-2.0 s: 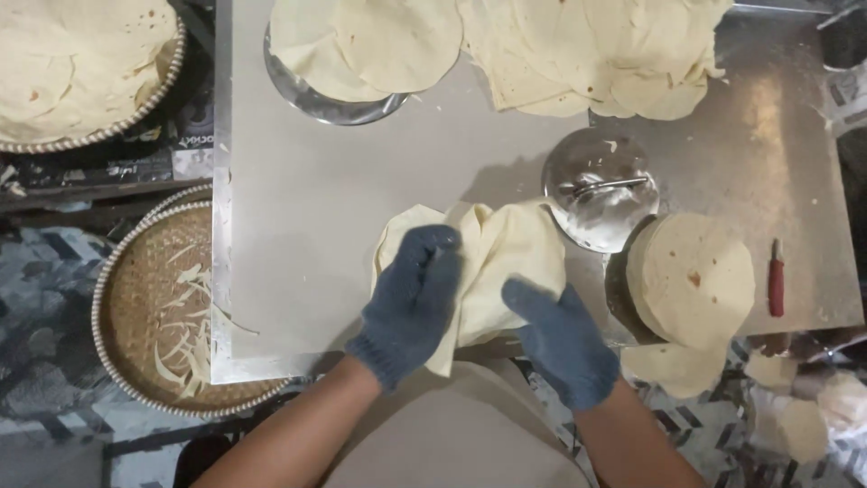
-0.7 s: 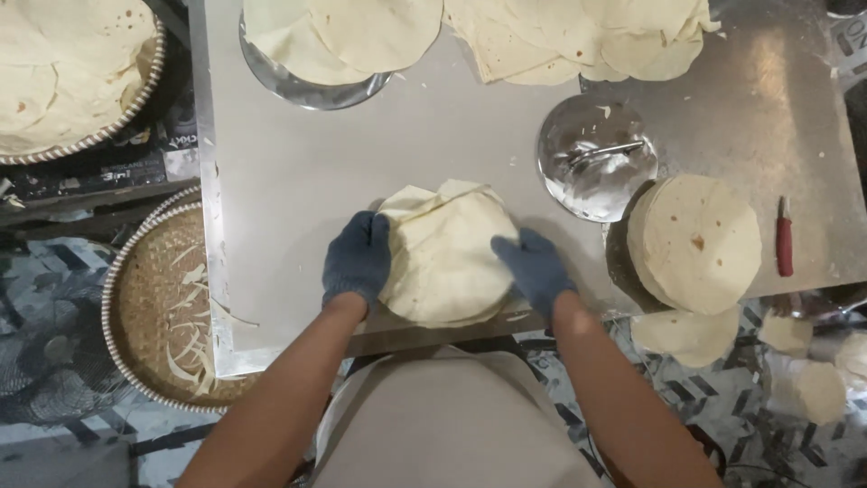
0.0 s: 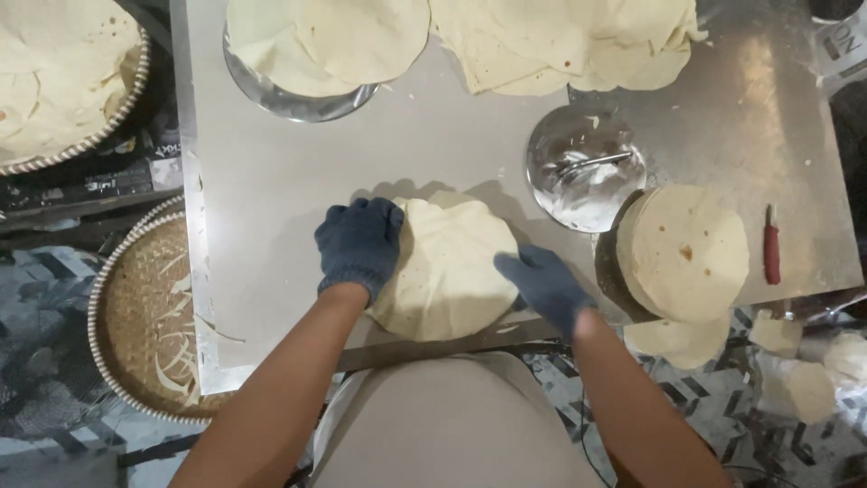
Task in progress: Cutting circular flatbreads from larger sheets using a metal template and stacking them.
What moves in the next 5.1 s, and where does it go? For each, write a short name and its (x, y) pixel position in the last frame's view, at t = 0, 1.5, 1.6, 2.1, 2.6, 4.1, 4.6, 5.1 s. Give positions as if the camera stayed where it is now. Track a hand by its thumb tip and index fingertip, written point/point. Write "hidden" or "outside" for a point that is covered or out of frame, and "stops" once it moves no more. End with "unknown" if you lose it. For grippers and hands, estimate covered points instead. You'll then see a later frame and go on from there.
pale folded flatbread sheet: (442, 268) (446, 234) stops
flatbread sheet with brown spots: hidden outside outside outside outside (547, 283) (497, 286) (486, 276)
left hand: (395, 209)/(385, 220) (460, 266)/(436, 217) (437, 298)/(419, 258) (459, 243)/(438, 196) (451, 248)/(429, 204) (501, 286)/(502, 263) (436, 273)/(442, 250) (450, 264)/(458, 226)
right hand: (498, 255)/(494, 263) (630, 33)/(629, 33) outside outside outside (653, 242)/(573, 247) (568, 317)/(536, 290) (582, 295)/(539, 289)

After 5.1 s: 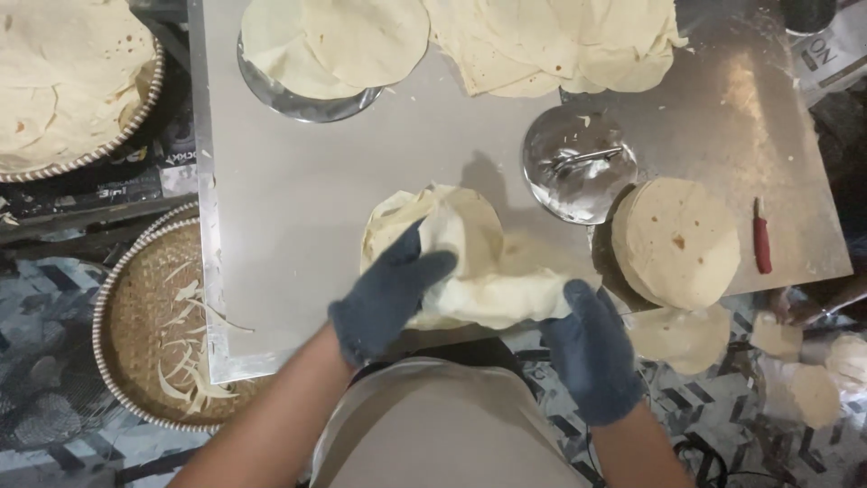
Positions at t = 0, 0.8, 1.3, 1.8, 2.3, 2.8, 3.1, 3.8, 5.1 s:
flatbread sheet with brown spots: (481, 274) (450, 257) (406, 255) (406, 255) (406, 255) (406, 255) hidden hidden hidden
pale round flatbread sheet: hidden hidden (637, 15) (648, 0) (677, 29) (671, 221) (461, 252) (445, 269) (431, 255)
left hand: (446, 258)/(455, 224) (421, 224)/(396, 208) (459, 246)/(431, 196) (449, 239)/(424, 205) (446, 243)/(422, 209) (476, 239)/(444, 198) (415, 247)/(406, 235) (407, 265)/(392, 255) (388, 232)/(380, 224)
right hand: (571, 288)/(531, 284) (475, 316)/(482, 328) (575, 132)/(570, 134) (592, 6)/outside (699, 47)/(721, 33) (717, 138)/(664, 144) (526, 230)/(517, 231) (482, 277)/(506, 239) (485, 255)/(503, 271)

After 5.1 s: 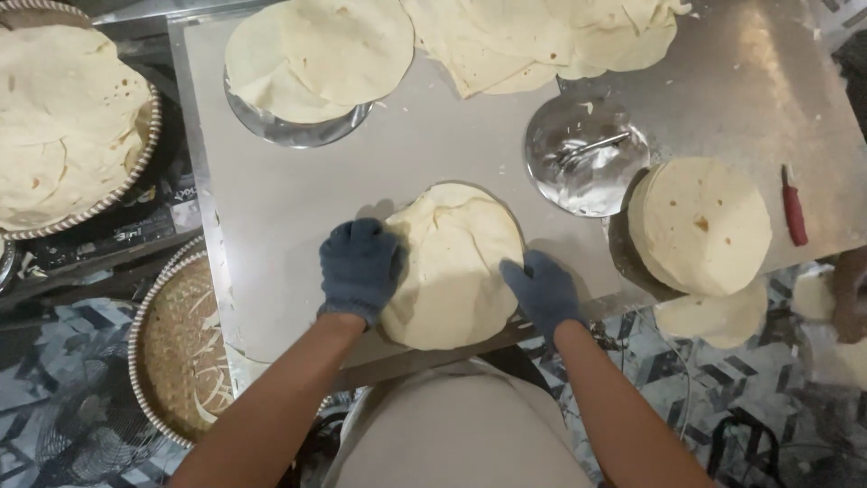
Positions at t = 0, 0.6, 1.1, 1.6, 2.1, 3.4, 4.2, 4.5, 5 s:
wrinkled flatbread sheet: hidden hidden hidden hidden outside (497, 273) (452, 271) (445, 247) (445, 247)
left hand: (400, 253)/(391, 246) (414, 242)/(403, 220) (405, 214)/(389, 210) (520, 252)/(482, 201) (528, 267)/(478, 193) (474, 282)/(468, 292) (399, 264)/(377, 258) (469, 282)/(444, 225) (473, 275)/(431, 212)
right hand: (503, 262)/(524, 276) (499, 265)/(519, 282) (505, 257)/(516, 278) (531, 250)/(525, 268) outside (547, 234)/(517, 233) (496, 237)/(516, 220) (462, 247)/(470, 217) (463, 233)/(468, 210)

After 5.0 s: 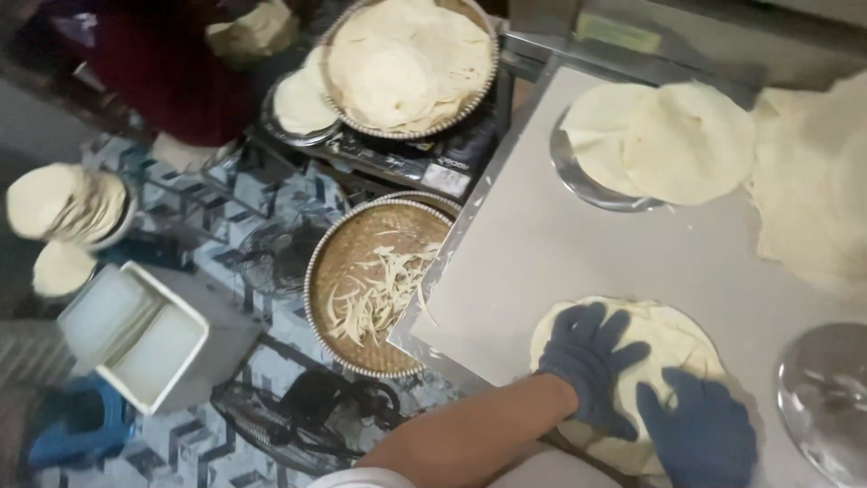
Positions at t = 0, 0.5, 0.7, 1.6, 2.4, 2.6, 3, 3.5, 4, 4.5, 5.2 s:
left hand: (630, 433)/(636, 345) (642, 437)/(643, 344) (644, 449)/(628, 346) (647, 444)/(631, 340) (656, 454)/(637, 347) (656, 458)/(637, 350) (650, 464)/(635, 351) (655, 411)/(654, 373) (615, 252)/(597, 241) (645, 367)/(626, 314) (634, 429)/(635, 377)
right hand: (650, 389)/(671, 374) (672, 383)/(678, 374) (634, 402)/(650, 379) (661, 401)/(658, 367) (670, 408)/(674, 392) (685, 395)/(686, 380) (781, 310)/(792, 297) (659, 467)/(660, 439) (659, 453)/(651, 396) (673, 427)/(672, 386) outside

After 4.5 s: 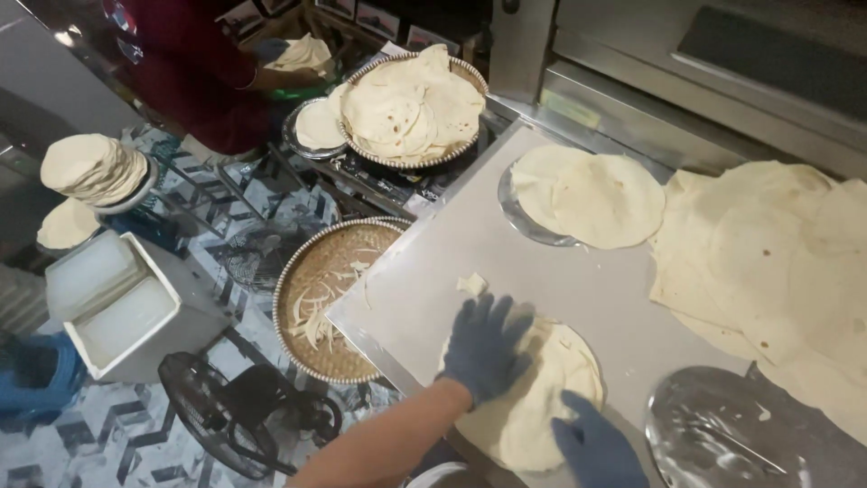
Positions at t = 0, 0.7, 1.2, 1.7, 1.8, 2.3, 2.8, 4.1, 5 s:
torn crumpled flatbread sheet: hidden outside outside outside outside (735, 377) (505, 353) (529, 342) (532, 160)
left hand: (526, 351)/(521, 307) (514, 416)/(523, 368) unknown
right hand: (554, 429)/(563, 396) (790, 461)/(785, 454) outside outside outside (681, 303)/(678, 301) (539, 341)/(543, 316) (550, 442)/(536, 453) unknown

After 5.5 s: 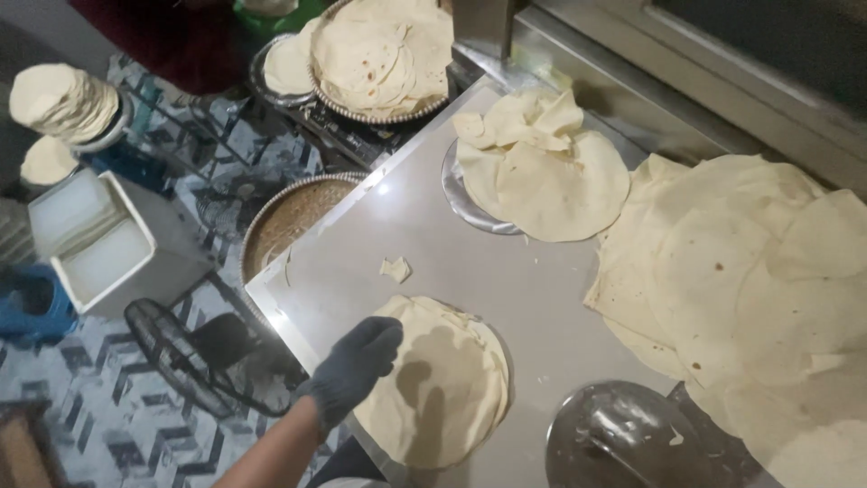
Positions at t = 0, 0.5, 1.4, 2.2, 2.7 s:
large creased flatbread sheet: hidden outside (429, 355) (431, 362) (434, 361)
left hand: (397, 330)/(404, 332) (473, 361)/(479, 341) (401, 352)/(419, 290) (377, 328)/(405, 335) (423, 287)/(425, 292)

